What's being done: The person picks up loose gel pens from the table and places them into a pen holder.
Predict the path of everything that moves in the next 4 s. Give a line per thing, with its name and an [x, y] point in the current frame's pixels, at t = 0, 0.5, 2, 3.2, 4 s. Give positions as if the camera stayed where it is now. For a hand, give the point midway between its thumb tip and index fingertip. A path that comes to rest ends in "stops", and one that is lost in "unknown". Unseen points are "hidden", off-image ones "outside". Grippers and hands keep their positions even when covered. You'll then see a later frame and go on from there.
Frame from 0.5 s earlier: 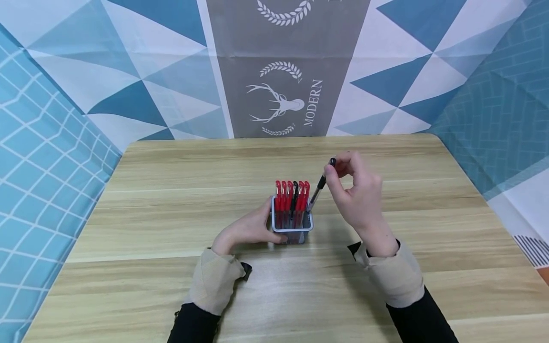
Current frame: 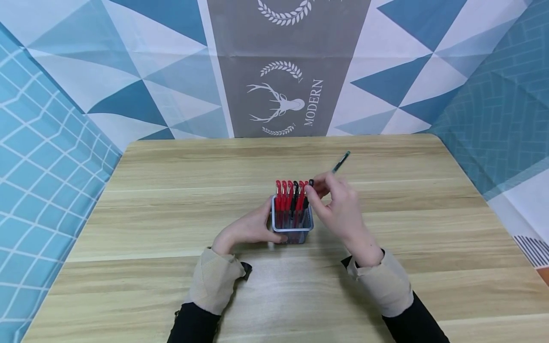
right hand: [305, 186] [301, 192] [302, 194] [323, 178] [321, 184]

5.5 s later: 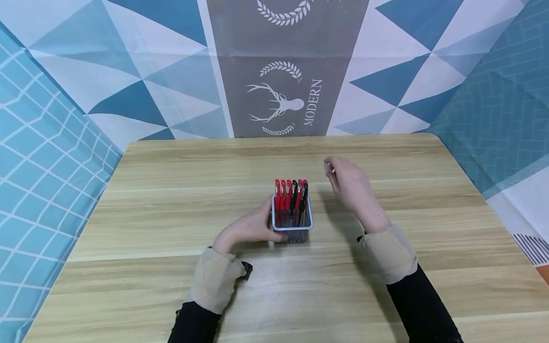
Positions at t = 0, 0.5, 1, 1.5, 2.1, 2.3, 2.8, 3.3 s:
dark pen with translucent cap and green end: [329, 171] [330, 182] [336, 175] [306, 197] [297, 209] [294, 211] [296, 207] [299, 204]
right hand: [322, 167] [327, 161] [344, 149] [306, 177] [290, 199] [286, 200] [289, 195] [291, 191]

